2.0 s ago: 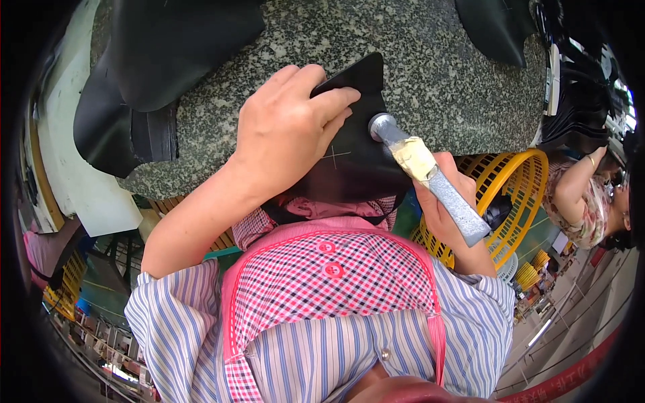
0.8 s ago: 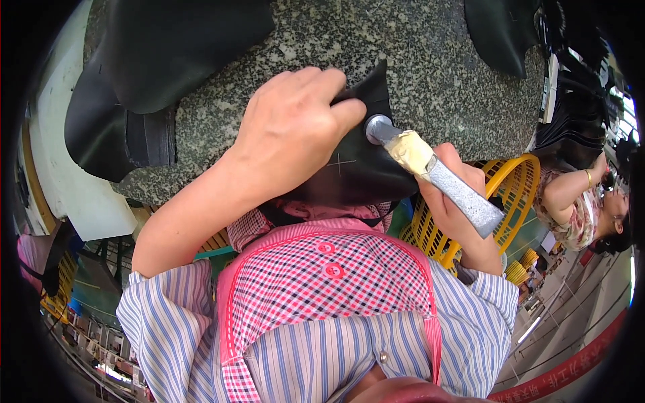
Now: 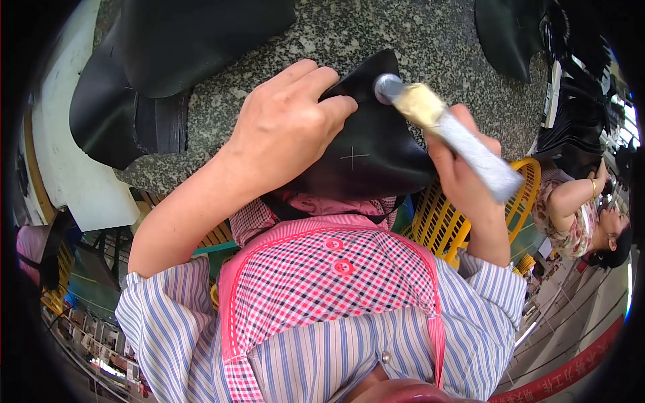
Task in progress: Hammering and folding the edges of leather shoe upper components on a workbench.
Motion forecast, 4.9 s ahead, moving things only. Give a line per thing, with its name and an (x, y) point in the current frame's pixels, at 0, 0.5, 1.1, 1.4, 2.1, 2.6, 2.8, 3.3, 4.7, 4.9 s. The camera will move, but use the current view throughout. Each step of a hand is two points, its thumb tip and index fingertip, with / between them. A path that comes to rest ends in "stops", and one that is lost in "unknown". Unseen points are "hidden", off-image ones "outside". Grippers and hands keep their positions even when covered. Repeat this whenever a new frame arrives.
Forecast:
hammer with taped metal head: (425, 108) (413, 113) (411, 162) (419, 134) (401, 150) (402, 150) (471, 140) (391, 156) (379, 107) (376, 103)
black leather shoe upper: (365, 136) (364, 135) (348, 141) (351, 137) (344, 140) (339, 140) (347, 129) (341, 139) (332, 129) (328, 129)
left hand: (336, 117)/(342, 105) (334, 117)/(336, 109) (303, 134)/(326, 114) (309, 124)/(330, 107) (309, 123)/(318, 107) (297, 134)/(307, 112) (300, 125)/(308, 109) (296, 132)/(313, 116) (290, 128)/(290, 116) (286, 114)/(284, 108)
right hand: (446, 135)/(448, 122) (430, 138)/(438, 137) (415, 172)/(425, 170) (432, 156)/(436, 151) (408, 162)/(421, 158) (408, 164)/(421, 159) (420, 146)/(433, 130) (402, 164)/(411, 157) (384, 125)/(396, 121) (383, 124)/(395, 117)

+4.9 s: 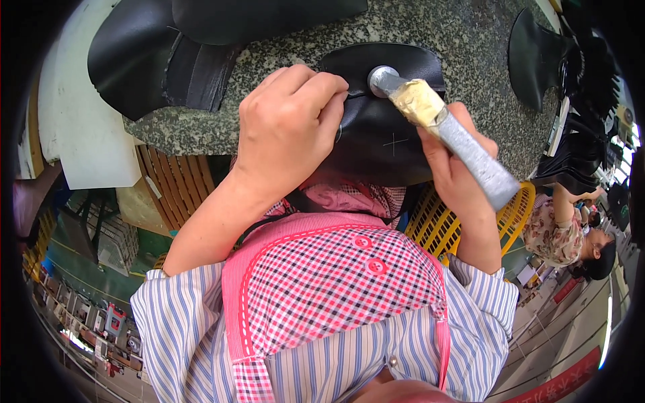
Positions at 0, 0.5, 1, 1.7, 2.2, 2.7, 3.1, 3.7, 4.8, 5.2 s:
hammer with taped metal head: (422, 106) (419, 115) (484, 135) (418, 111) (408, 83) (473, 119) (408, 85) (512, 147) (522, 148) (522, 148)
black leather shoe upper: (378, 119) (375, 122) (376, 118) (372, 121) (368, 116) (371, 110) (365, 112) (392, 120) (416, 161) (413, 153)
left hand: (338, 97)/(340, 89) (330, 96)/(333, 88) (327, 98)/(327, 96) (329, 112)/(325, 96) (325, 116)/(325, 94) (325, 119)/(336, 23) (333, 119)/outside (339, 121)/(365, 91) (410, 145)/(400, 135) (393, 124)/(388, 119)
right hand: (426, 126)/(437, 122) (425, 123)/(432, 119) (438, 127)/(441, 112) (422, 125)/(429, 121) (436, 115)/(442, 110) (430, 129)/(427, 114) (416, 121)/(413, 93) (506, 159)/(518, 155) (438, 161)/(425, 149) (451, 154)/(440, 139)

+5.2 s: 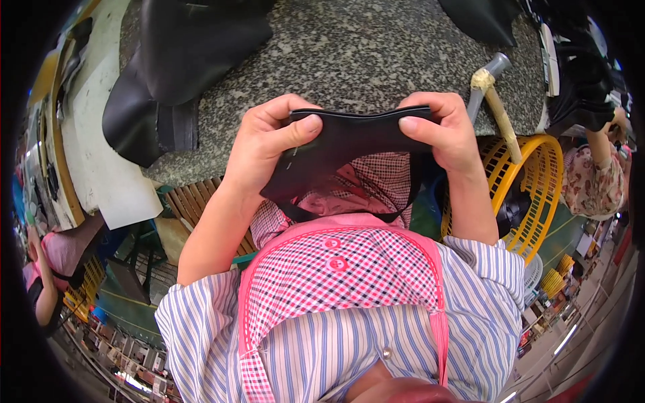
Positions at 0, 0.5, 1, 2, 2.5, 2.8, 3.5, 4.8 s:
hammer with taped metal head: (487, 89) (487, 89) (487, 89) (487, 89) (496, 89) (435, 139) (425, 155) (418, 120)
black leather shoe upper: (353, 139) (454, 92) (463, 8) stops
black leather shoe upper: (200, 44) (200, 44) (210, 39) (363, 149) (367, 142) (369, 148) (364, 143) (364, 139)
left hand: (319, 120)/(320, 118) (386, 142)/(387, 42) outside (341, 142)/(353, 99) (343, 111)/(340, 98) (336, 120)/(345, 103) (347, 109)/(350, 95) (325, 124)/(325, 111)
right hand: (402, 126)/(391, 117) (489, 80)/(495, 40) outside (374, 103)/(364, 45) (492, 126)/(493, 110) (443, 173)/(444, 151) (434, 182)/(436, 163) (435, 151)/(440, 140)

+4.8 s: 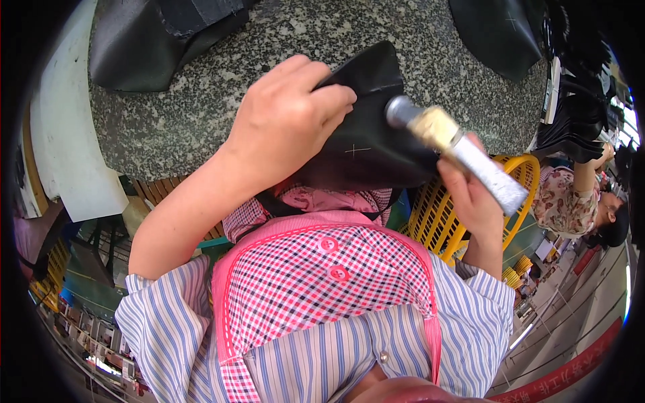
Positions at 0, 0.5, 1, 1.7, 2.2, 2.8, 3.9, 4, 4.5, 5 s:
hammer with taped metal head: (437, 130) (414, 118) (410, 161) (420, 121) (402, 164) (498, 159) (498, 153) (420, 124) (365, 112) (382, 108)
black leather shoe upper: (365, 131) (365, 131) (360, 140) (359, 130) (352, 140) (357, 115) (350, 114) (346, 116) (336, 115) (339, 117)
left hand: (336, 113)/(340, 99) (340, 111)/(348, 100) (306, 130)/(329, 119) (323, 119)/(329, 106) (295, 148)/(322, 128) (303, 123)/(309, 104) (296, 98)/(296, 86) (300, 97)/(299, 86) (301, 95)/(286, 88) (295, 126)/(289, 104)
right hand: (443, 161)/(450, 151) (431, 157)/(438, 148) (413, 186)/(422, 173) (423, 140)/(427, 129) (412, 179)/(422, 175) (441, 169)/(444, 137) (432, 158)/(442, 143) (405, 148)/(425, 130) (401, 135)/(404, 132) (402, 129)/(413, 125)

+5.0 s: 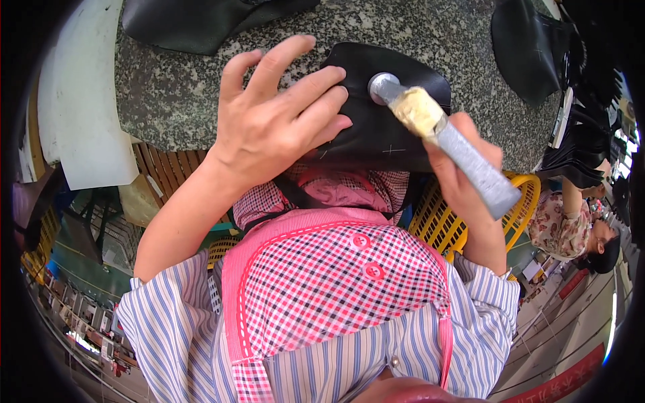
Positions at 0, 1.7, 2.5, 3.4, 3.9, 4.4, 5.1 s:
hammer with taped metal head: (420, 114) (396, 109) (517, 136) (517, 136) (517, 136) (517, 136) (505, 123)
black leather shoe upper: (381, 116) (380, 105) (382, 114) (397, 150) (420, 141) (525, 38) (528, 56)
black leather shoe upper: (200, 18) (200, 18) (200, 18) (200, 18) (200, 18) outside (367, 148)
left hand: (335, 118)/(337, 95) (342, 112)/outside (353, 113)/(362, 81) (370, 135)/(369, 129) (384, 148)/(394, 123) unknown
right hand: (434, 136)/(444, 133) (422, 146)/(425, 131) (421, 113)/(431, 91) (446, 134)/(437, 122) (467, 134)/(451, 97) (553, 69)/(565, 64) (495, 142)/(508, 134)

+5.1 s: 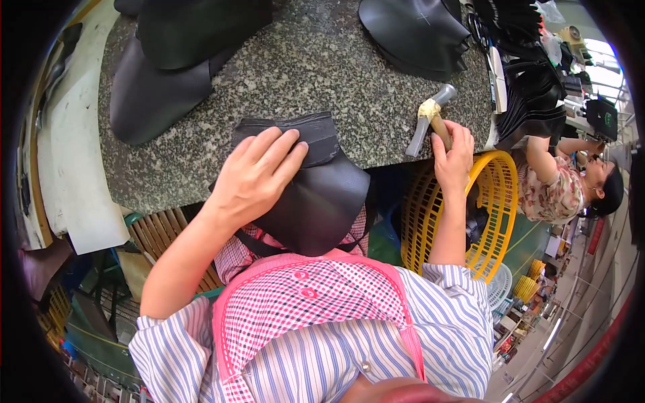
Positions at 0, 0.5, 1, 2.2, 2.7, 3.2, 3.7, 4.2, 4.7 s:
hammer with taped metal head: (432, 114) (360, 164) (366, 173) (349, 157) (356, 133) (332, 140) (355, 162) (325, 113) (342, 161)
black leather shoe upper: (307, 186) (310, 188) (313, 187) (310, 175) stops
left hand: (282, 162)/(294, 139) (290, 157)/(285, 138) (288, 165)/(305, 153) (294, 140)/(297, 127) (278, 141)/(280, 130) (278, 147)/(287, 133) (255, 167)/(271, 151) (270, 150)/(277, 138) (241, 185)/(260, 158)
right hand: (434, 136)/(444, 122) (377, 194)/(375, 172) (376, 201)/(377, 181) (367, 176)/(375, 171) (372, 160)/(376, 154) (355, 159)/(363, 153) (365, 186)/(366, 173) (351, 144)/(352, 127) (353, 175)/(355, 170)

